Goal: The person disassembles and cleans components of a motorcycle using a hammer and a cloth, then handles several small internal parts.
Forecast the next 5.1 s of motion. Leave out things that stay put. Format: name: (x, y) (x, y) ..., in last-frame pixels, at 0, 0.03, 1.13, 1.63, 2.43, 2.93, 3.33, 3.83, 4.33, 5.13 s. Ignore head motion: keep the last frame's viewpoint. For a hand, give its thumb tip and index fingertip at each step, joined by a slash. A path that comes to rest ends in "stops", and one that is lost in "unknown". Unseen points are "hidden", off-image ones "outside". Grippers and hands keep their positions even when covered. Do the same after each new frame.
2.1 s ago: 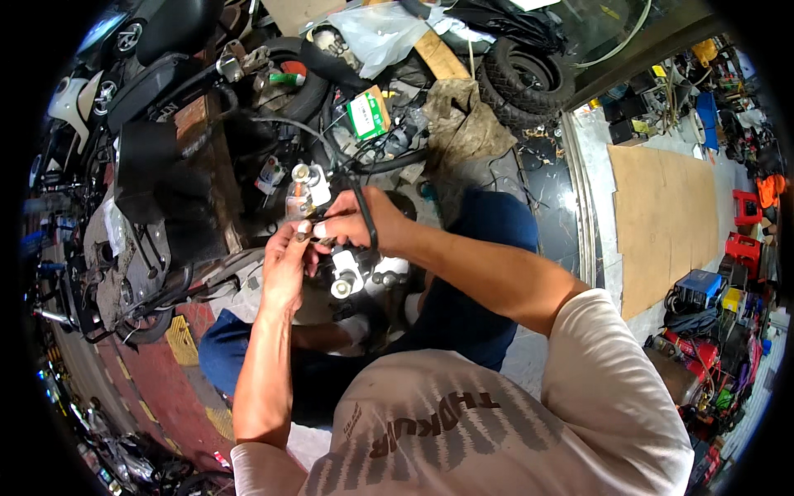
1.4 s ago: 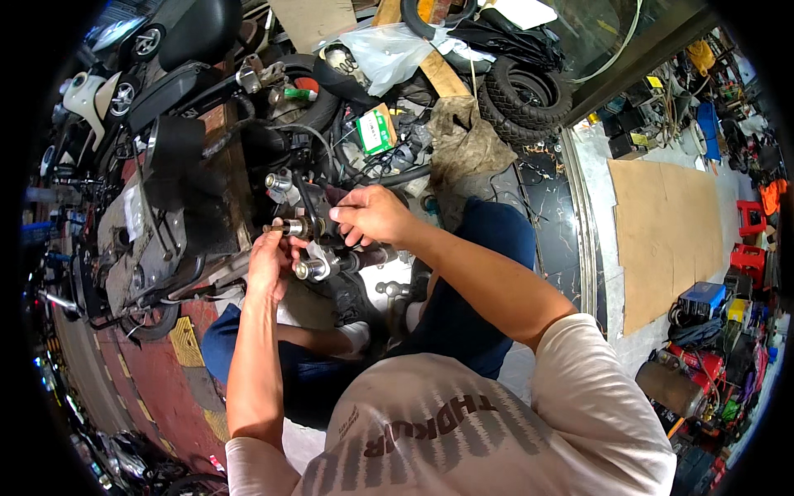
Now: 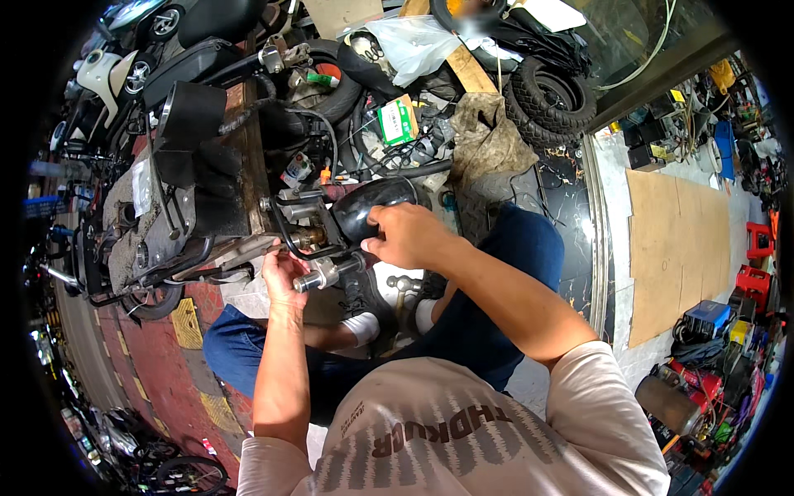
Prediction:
front fork assembly with wheel and black fender: (360, 226) (360, 226) (361, 226) (361, 226) (361, 226) (361, 226) (361, 226) (361, 226) (358, 214) (333, 247)
dirty beige cloth: (489, 139) (489, 139) (489, 139) (481, 135) (422, 149) (348, 187) (352, 193) (357, 197) (415, 149) (421, 177)
left hand: (274, 243)/(288, 242) (273, 244)/(287, 241) (273, 242)/(290, 250) (351, 250)/(329, 200) (317, 167)/(325, 152) (333, 177)/(331, 177) (331, 176)/(330, 168) (332, 179)/(333, 175) (358, 183)/(338, 182) (309, 276)/(311, 281)
right hand: (371, 247)/(379, 225) (369, 248)/(375, 223) (391, 179)/(394, 139) (483, 132)/(496, 136) (332, 153)/(309, 129) (353, 191)/(337, 168) (349, 179)/(361, 174) (349, 173)/(347, 167) (451, 99)/(469, 77) (301, 181)/(318, 196)

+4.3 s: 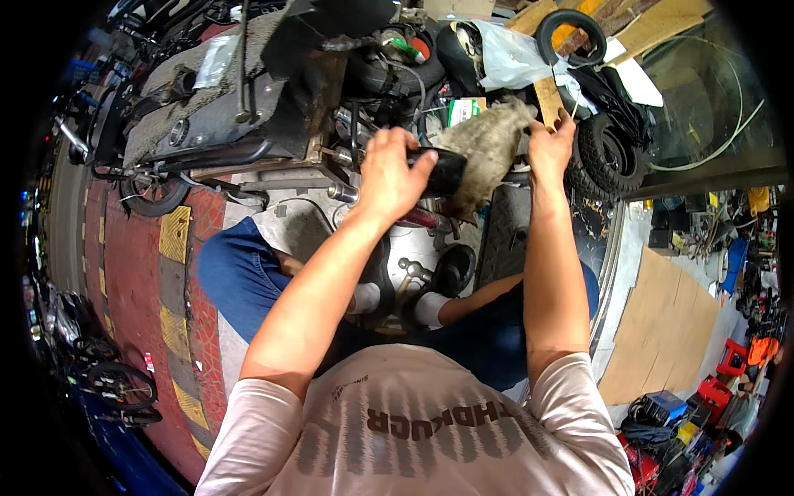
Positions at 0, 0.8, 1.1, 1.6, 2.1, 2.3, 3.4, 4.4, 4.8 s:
front fork assembly with wheel and black fender: (422, 184) (388, 204) (389, 223) (396, 213) (402, 193) (412, 189) (421, 187) (431, 182) (431, 182)
dirty beige cloth: (484, 149) (483, 175) stops
left hand: (430, 156)/(410, 147) (342, 225)/(341, 231) (290, 204)/(296, 210) (190, 181)/(201, 199) (192, 196)/(203, 206) (195, 205)/(207, 215) (203, 212)/(209, 223) (324, 345)/(321, 345) (335, 316)/(336, 312)
right hand: (534, 119)/(555, 107) (380, 130)/(386, 151) (388, 150)/(395, 176) (323, 219)/(343, 233) (339, 217)/(362, 225) (367, 196)/(386, 212) (339, 187)/(353, 193) (432, 242)/(430, 251) (414, 258)/(414, 264)

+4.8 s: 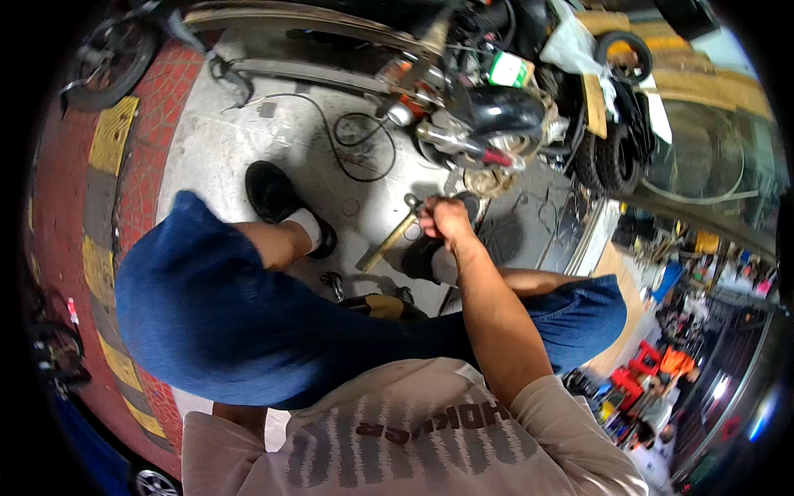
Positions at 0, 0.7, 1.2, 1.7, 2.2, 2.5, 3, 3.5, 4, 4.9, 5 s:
left hand: (307, 251)/(306, 246) (289, 238)/(290, 237) (361, 175)/(362, 170) (425, 166)/(428, 159) (236, 230)/(239, 231) (235, 253)/(233, 256) (260, 222)/(262, 226) unknown
right hand: (428, 198)/(423, 204) (672, 363)/(671, 336) (411, 383)/(409, 384) (319, 367)/(315, 367) (397, 390)/(392, 386) (482, 387)/(479, 382) (606, 329)/(601, 328) (501, 97)/(499, 77) (437, 65)/(433, 63) (515, 147)/(507, 158) (438, 205)/(428, 208)

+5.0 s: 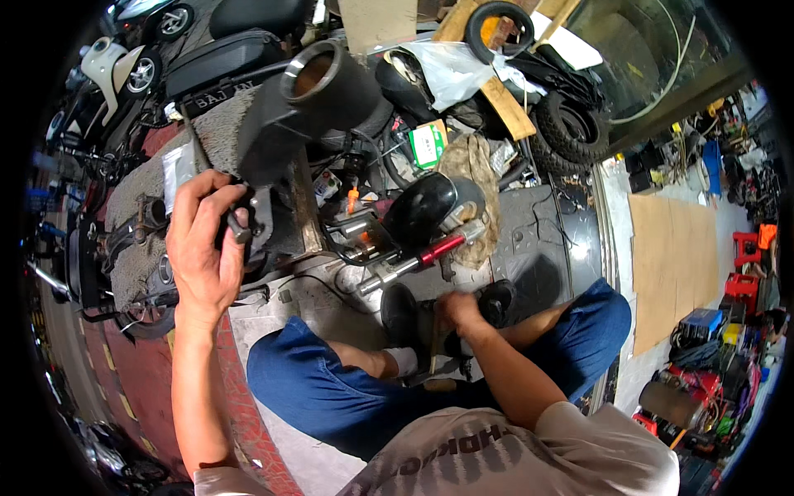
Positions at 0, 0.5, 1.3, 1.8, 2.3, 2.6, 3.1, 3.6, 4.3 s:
ball-peen hammer with wooden handle: (434, 329) (430, 316) (513, 260) (608, 183) (577, 178) (561, 179) (547, 167) (542, 182) (566, 187)
long steel rod: (211, 176) (176, 233) (484, 237) (449, 210) (444, 208) (434, 207) (432, 206) (434, 205) (431, 211)
left hand: (237, 217)/(236, 188) (186, 243)/(168, 187) (563, 247)/(565, 228) (520, 191)/(514, 182) (494, 188)/(488, 186) (482, 190)/(476, 187) (484, 180)/(479, 177) (484, 178)/(476, 174) (484, 184)/(478, 182)
right hand: (445, 294)/(438, 301) (423, 326)/(431, 324) (469, 261)/(458, 256) (622, 149)/(606, 149) (582, 162)/(560, 170) (557, 165)/(544, 163) (541, 151)/(529, 152) (531, 166)/(522, 169) (556, 165)/(545, 165)

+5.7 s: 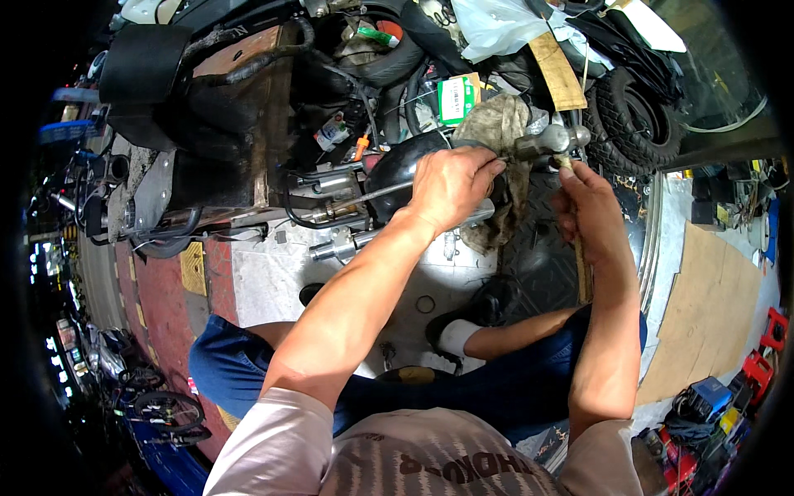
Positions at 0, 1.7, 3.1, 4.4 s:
left hand: (496, 167)/(491, 160) (494, 166)/(487, 161) (497, 172)/(487, 168) (510, 194)/(493, 189)

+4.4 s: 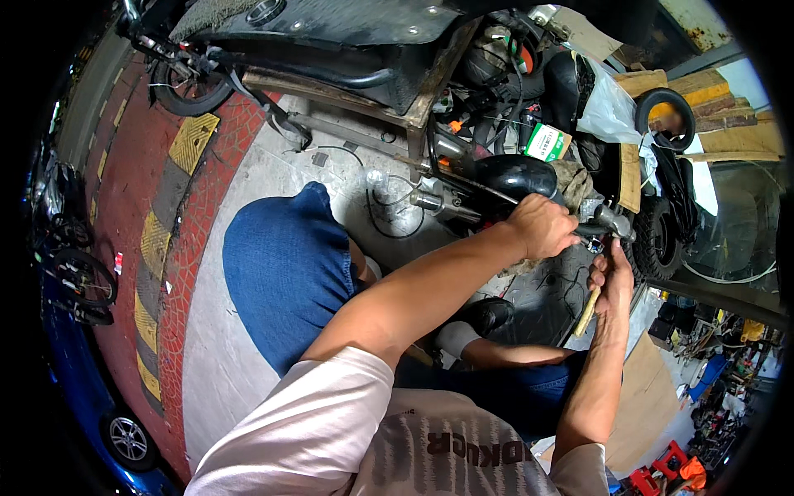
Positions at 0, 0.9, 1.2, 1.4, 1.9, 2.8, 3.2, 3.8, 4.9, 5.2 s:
ball-peen hammer with wooden handle: (604, 267) (607, 279) (602, 276) (610, 278) (621, 273) (610, 273) (601, 272) (613, 275) (547, 339) (518, 325)
long steel rod: (509, 200) (510, 199) (510, 196) (513, 193) (515, 190) (518, 187) (517, 188) (523, 186) (487, 278) (484, 254)
left hand: (576, 242)/(561, 231) (569, 235)/(556, 227) (568, 229)/(556, 222) (573, 224)/(559, 216) (576, 217)/(563, 209) (574, 211)/(559, 204) (571, 212)/(558, 204) (582, 220)/(569, 211) (542, 332)/(528, 326) (509, 263)/(513, 275)
right hand: (619, 239)/(603, 238) (619, 252)/(604, 252) (612, 248)/(600, 248) (620, 248)/(608, 248) (638, 249)/(623, 246) (622, 247)/(609, 245) (609, 245)/(598, 244) (628, 248)/(616, 247) (561, 311)/(562, 308) (538, 302)/(534, 301)

